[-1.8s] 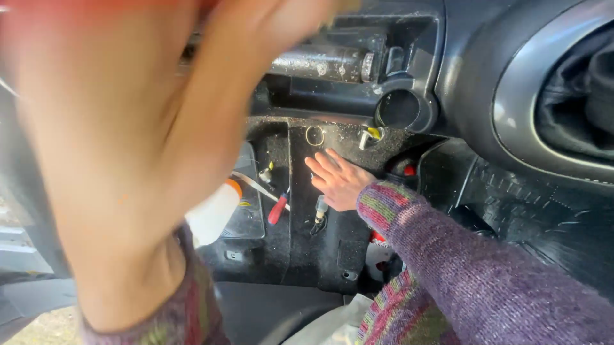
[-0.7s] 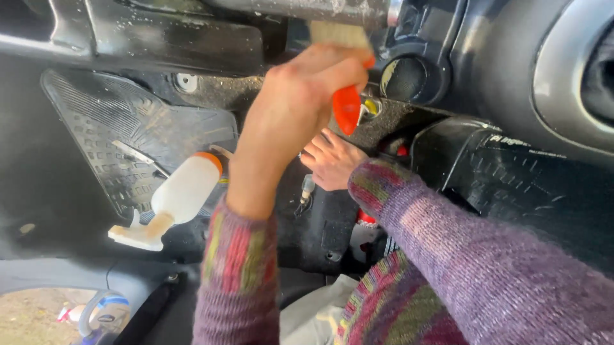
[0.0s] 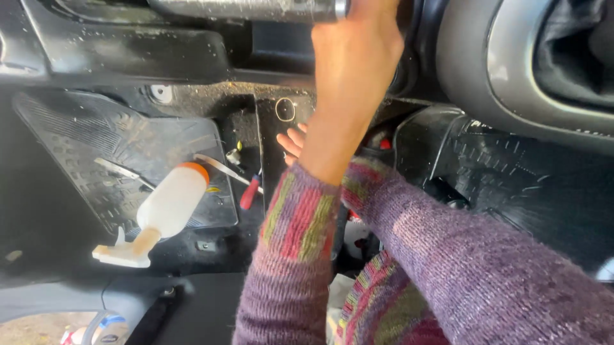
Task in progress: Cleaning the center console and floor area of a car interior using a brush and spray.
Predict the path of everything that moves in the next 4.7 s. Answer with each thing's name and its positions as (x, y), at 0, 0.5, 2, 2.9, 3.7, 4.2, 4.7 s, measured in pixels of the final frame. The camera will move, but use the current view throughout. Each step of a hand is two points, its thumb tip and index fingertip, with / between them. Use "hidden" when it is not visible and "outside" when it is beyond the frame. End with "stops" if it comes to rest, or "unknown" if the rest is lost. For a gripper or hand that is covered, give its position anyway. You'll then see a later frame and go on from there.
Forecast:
orange-handled paintbrush: (375, 34) (408, 6) (236, 223) (130, 282) (173, 290) outside outside
white spray bottle with orange base: (166, 207) (166, 207) (166, 207) (205, 269) outside (121, 279) outside
left hand: (381, 16)/(384, 14) (372, 37)/outside (238, 227)/(232, 221) (204, 307)/(191, 320) outside (106, 324)/(103, 320) outside
right hand: (330, 139)/(312, 134) (322, 132)/(304, 130) (305, 169)/(294, 162) (301, 163)/(293, 160) (201, 245)/(197, 239) (213, 220)/(220, 203) (113, 195)/(142, 178)

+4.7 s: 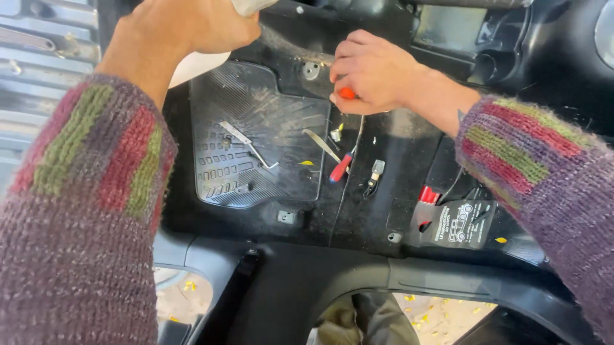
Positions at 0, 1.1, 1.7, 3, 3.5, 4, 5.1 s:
orange-handled paintbrush: (347, 93) (346, 4) outside (312, 28) (284, 13) (277, 9) (363, 7)
white spray bottle with orange base: (206, 53) (272, 69) (304, 53) (296, 61) (290, 51) (282, 39) outside
left hand: (256, 20)/(256, 16) (285, 42)/(280, 36) (307, 28)/(303, 18) (304, 32)/(305, 25) (291, 30)/(283, 31) (273, 20)/(268, 26) outside
right hand: (333, 101)/(351, 95) (350, 79)/(351, 59) (345, 67)/(338, 46) (346, 67)/(344, 47) (342, 63)/(334, 40) (342, 62)/(328, 38) (364, 78)/(352, 54)

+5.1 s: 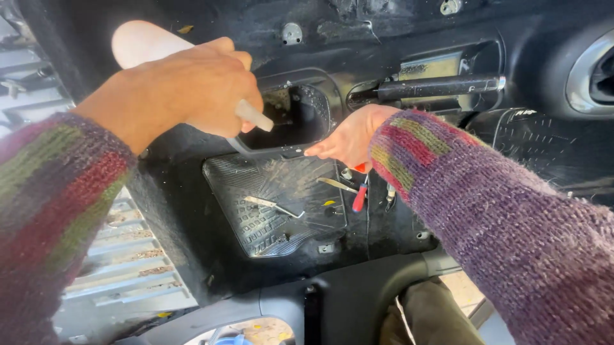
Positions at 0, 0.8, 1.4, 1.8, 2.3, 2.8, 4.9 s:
orange-handled paintbrush: (359, 168) (359, 166) (355, 158) (333, 153) (335, 176) (264, 111) (303, 110)
white spray bottle with orange base: (173, 62) (125, 75) (259, 204) (306, 198) stops
left hand: (225, 126)/(246, 126) (199, 125)/(204, 127) (278, 213)/(286, 202) (324, 233)/(298, 199) (339, 186)/(330, 174) (260, 115)/(268, 111) (287, 97)/(284, 101)
right hand: (364, 158)/(347, 139) (362, 166)/(358, 131) (361, 157)/(358, 131) (352, 165)/(352, 133) (335, 184)/(331, 161) unknown

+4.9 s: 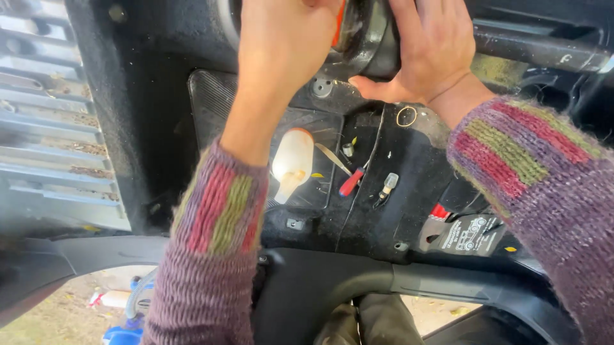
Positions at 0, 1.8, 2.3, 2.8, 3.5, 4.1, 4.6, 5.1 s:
orange-handled paintbrush: (339, 24) (300, 18) (311, 11) (323, 2) (326, 17) outside (321, 13) (334, 13)
left hand: outside (277, 12)/(274, 16) (295, 28)/(293, 29) (308, 25)/(308, 25) (308, 19)/(316, 32) (310, 19)/(321, 26) (302, 23)/(317, 32) (302, 19)/(317, 30)

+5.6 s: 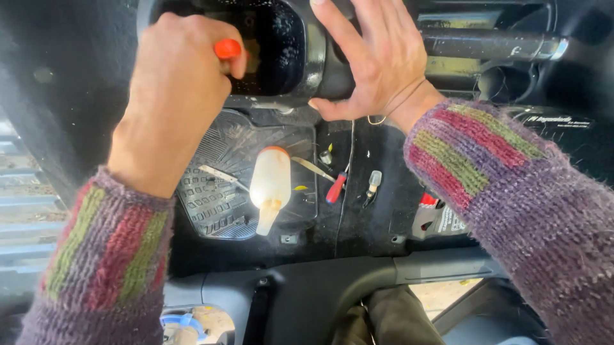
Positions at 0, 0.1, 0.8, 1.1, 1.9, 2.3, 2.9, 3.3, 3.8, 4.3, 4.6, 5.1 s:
orange-handled paintbrush: (228, 50) (245, 38) (252, 40) (268, 49) (194, 121) (210, 178) (217, 179) stops
white spray bottle with orange base: (271, 184) (271, 184) (271, 184) (271, 184) (271, 184) (271, 184) (268, 170) outside outside outside outside outside
left hand: (217, 62)/(234, 74) (222, 46)/(243, 51) (236, 57)/(249, 60) (249, 63)/(250, 65) (192, 141)/(194, 156) (210, 184)/(197, 183) (284, 194)/(289, 183) (48, 204)/(24, 178) outside outside outside outside
right hand: (325, 92)/(327, 4) (316, 99)/(323, 7) (320, 97)/(327, 9) (312, 95)/(323, 1) (309, 96)/outside (316, 91)/outside (246, 78)/outside (237, 100)/outside (232, 109)/outside (232, 105)/(203, 30) (237, 103)/(240, 79) (261, 101)/(264, 92)

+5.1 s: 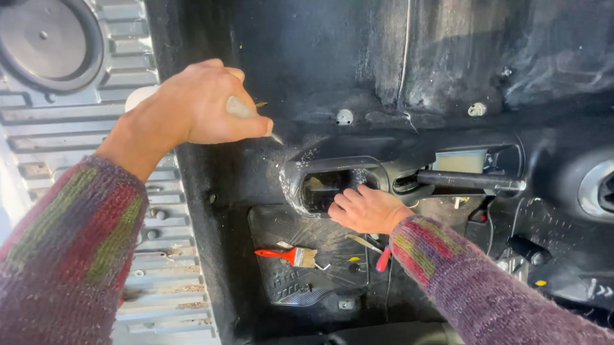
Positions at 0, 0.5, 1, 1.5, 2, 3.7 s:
white spray bottle with orange base: (187, 103) (246, 71) (290, 71) (265, 113) (247, 92) (322, 53)
left hand: (263, 135)/(250, 122) (312, 96)/(303, 91) (341, 85)/(337, 90) (290, 134)/(292, 104) (272, 77)/(228, 54) (344, 62)/(342, 53)

